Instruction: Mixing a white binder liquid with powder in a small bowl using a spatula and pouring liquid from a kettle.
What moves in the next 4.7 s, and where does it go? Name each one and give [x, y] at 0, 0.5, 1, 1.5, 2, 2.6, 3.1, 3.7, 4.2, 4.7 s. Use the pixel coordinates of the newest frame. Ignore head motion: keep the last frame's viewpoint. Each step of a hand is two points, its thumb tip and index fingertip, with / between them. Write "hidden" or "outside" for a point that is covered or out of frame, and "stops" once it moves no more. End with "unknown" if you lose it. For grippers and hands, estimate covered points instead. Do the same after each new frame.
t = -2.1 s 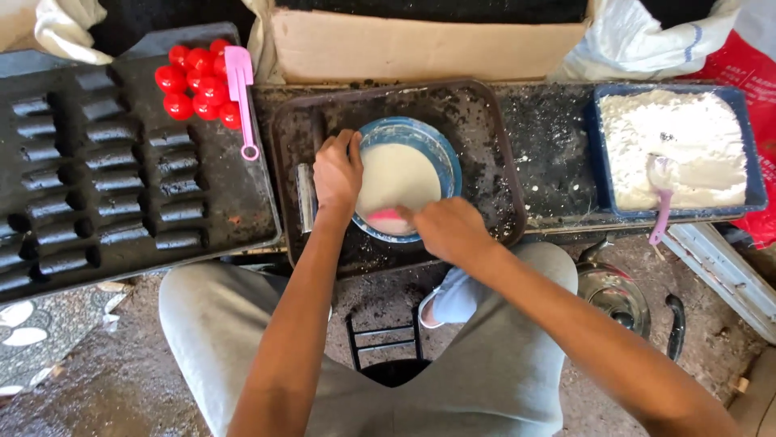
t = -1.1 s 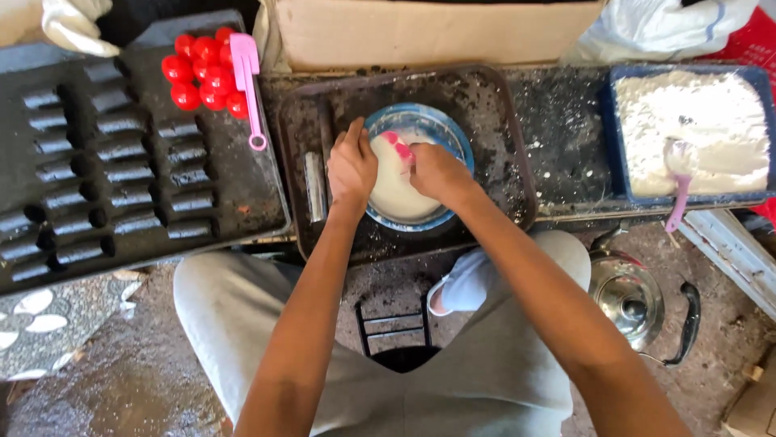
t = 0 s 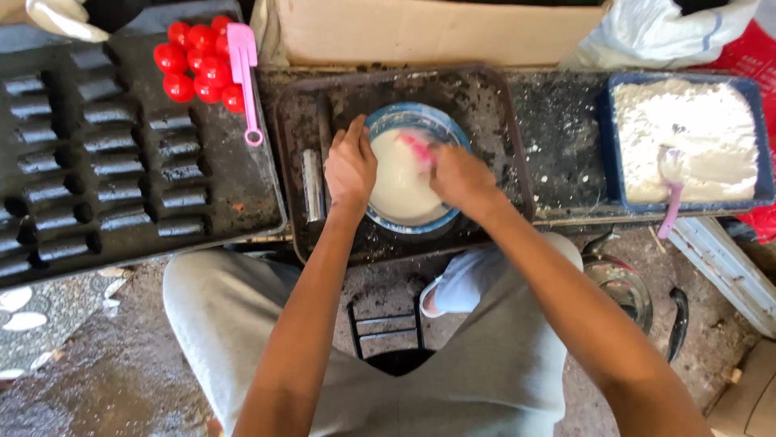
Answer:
hot pink mixing spoon: [424, 153] [418, 199] [418, 130] [440, 187] [433, 178] [404, 176] [444, 166] [422, 190] [450, 152] [403, 185]
right hand: [433, 174]/[431, 164] [427, 212]/[432, 211] [434, 139]/[428, 140] [453, 200]/[452, 195] [448, 197]/[438, 189] [408, 186]/[399, 176] [463, 189]/[440, 175] [431, 201]/[420, 191] [465, 173]/[467, 174] [407, 194]/[403, 187]

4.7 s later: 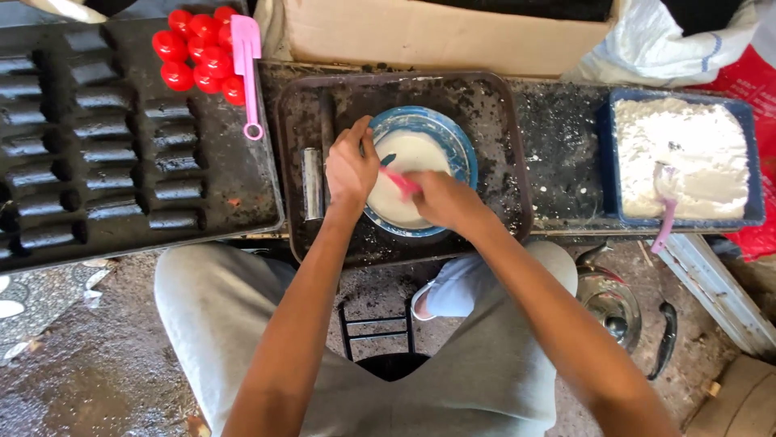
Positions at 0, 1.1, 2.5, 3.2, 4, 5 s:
hot pink mixing spoon: [406, 186] [443, 172] [407, 177] [442, 138] [438, 207] [438, 204]
right hand: [409, 195]/[406, 188] [453, 175]/[464, 184] [411, 189]/[401, 177] [446, 168]/[455, 165] [456, 212]/[445, 210] [460, 214]/[456, 219]

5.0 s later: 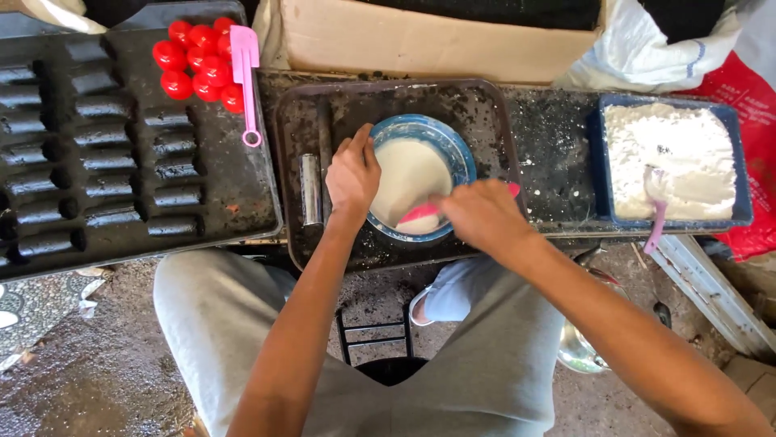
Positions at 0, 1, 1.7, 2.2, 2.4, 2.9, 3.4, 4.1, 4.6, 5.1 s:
hot pink mixing spoon: [436, 208] [435, 198] [441, 156] [413, 199] [429, 213] [415, 148] [437, 222] [417, 165] [429, 200] [423, 160]
right hand: [458, 216]/[455, 222] [445, 214]/[448, 207] [451, 179]/[450, 174] [419, 211]/[415, 207] [450, 227]/[444, 224] [426, 169]/[424, 161] [464, 232]/[456, 232] [435, 164]/[435, 175] [445, 211]/[444, 212] [439, 176]/[437, 171]

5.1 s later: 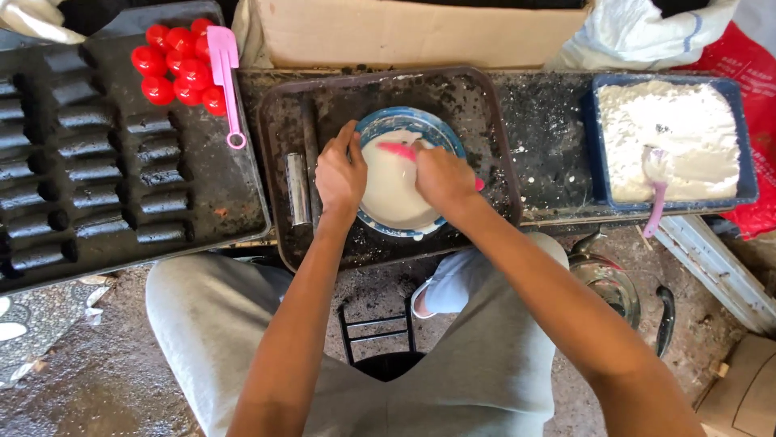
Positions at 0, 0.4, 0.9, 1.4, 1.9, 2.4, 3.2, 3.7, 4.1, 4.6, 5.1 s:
round blue bowl: [405, 171] [409, 172] [422, 165] [451, 166] [465, 171] [433, 165] [545, 137] [577, 143] [581, 143] [577, 146] [556, 149]
hot pink mixing spoon: [412, 154] [418, 195] [596, 152] stops
lilac plastic scoop: [658, 187] [658, 187] [658, 187] [671, 187] [672, 182] [661, 181] [642, 174] [629, 168] [633, 174] [670, 171] [569, 149]
left hand: [353, 137]/[353, 124] [358, 136]/[357, 124] [367, 143]/[368, 134] [447, 148]/[445, 111] [497, 147]/[507, 120] [408, 166]/[398, 155] [522, 138]/[499, 120] [554, 134]/[530, 120] [561, 131]/[537, 116] [556, 128]/[534, 113] [530, 130]/[511, 116]
right hand: [423, 171]/[422, 166] [433, 204]/[432, 200] [588, 154]/[588, 131] [667, 206]/[688, 200] [699, 191]/[694, 198] [691, 194]/[685, 196] [665, 186]/[659, 187] [654, 179]/[637, 181] [660, 187]/[643, 190] [707, 188]/[687, 193] [617, 160]/[600, 158]

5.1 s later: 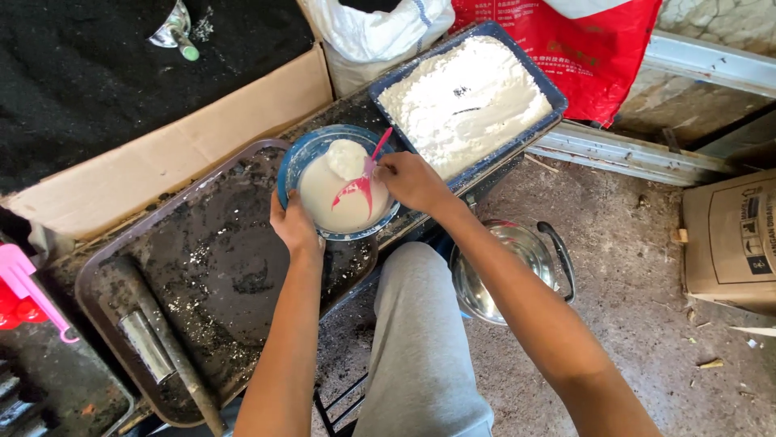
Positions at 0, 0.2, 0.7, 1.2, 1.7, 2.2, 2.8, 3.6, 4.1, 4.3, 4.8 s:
round blue bowl: [341, 182] [337, 185] [336, 186] [335, 186] [335, 188] [336, 186] [336, 186] [233, 267] [232, 274] [228, 275] [217, 285]
hot pink mixing spoon: [366, 174] [366, 174] [366, 174] [366, 174] [366, 174] [366, 174] [366, 174] [366, 174] [244, 267] [248, 267] [252, 254]
lilac plastic scoop: [367, 168] [362, 166] [348, 179] [360, 161] [366, 159] [365, 177] [360, 173] [452, 157] [446, 159] stops
left hand: [297, 185]/[282, 179] [291, 186]/[279, 181] [289, 189]/[278, 186] [289, 187]/[275, 181] [287, 190]/[275, 183] [286, 189]/[275, 180] [287, 189]/[274, 180] [170, 268]/[166, 255] [155, 276]/[159, 266] [153, 274]/[158, 261] [143, 278]/[149, 265]
right hand: [383, 168]/[379, 169] [372, 168]/[369, 165] [357, 180]/[355, 179] [375, 172]/[375, 172] [383, 172]/[381, 170] [398, 189]/[378, 175] [395, 183]/[370, 169] [460, 167]/[461, 159] [253, 263]/[233, 254] [244, 275]/[242, 265] [252, 254]/[246, 244]

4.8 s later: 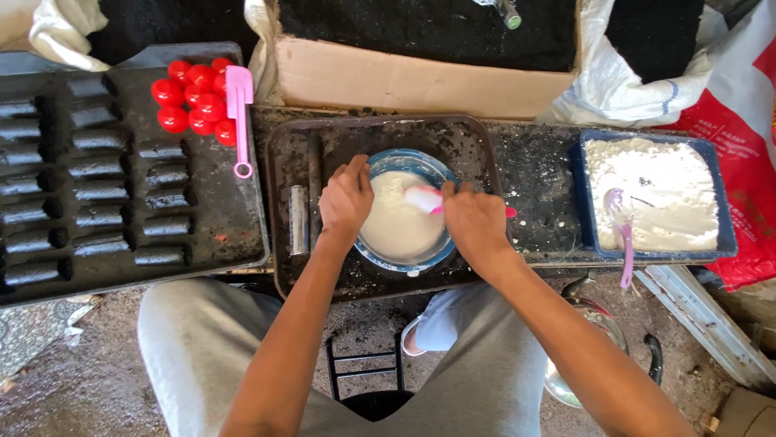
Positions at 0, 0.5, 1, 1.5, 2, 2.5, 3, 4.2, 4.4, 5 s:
hot pink mixing spoon: [438, 203] [400, 194] [427, 185] [407, 192] [407, 232] [416, 180] [403, 225] [418, 197] [405, 213] [436, 182]
left hand: [365, 168]/[366, 160] [362, 168]/[363, 159] [362, 169]/[364, 160] [364, 168]/[365, 159] [365, 167]/[365, 159] [365, 170]/[365, 159] [364, 169]/[366, 160] [365, 172]/[367, 162] [366, 171]/[368, 160] [362, 201]/[351, 186]
right hand: [458, 206]/[452, 195] [427, 210]/[420, 194] [455, 203]/[452, 192] [422, 200]/[426, 200] [434, 244]/[421, 232] [443, 195]/[433, 184] [431, 224]/[427, 225] [439, 207]/[435, 201] [425, 225]/[422, 221] [458, 188]/[446, 178]

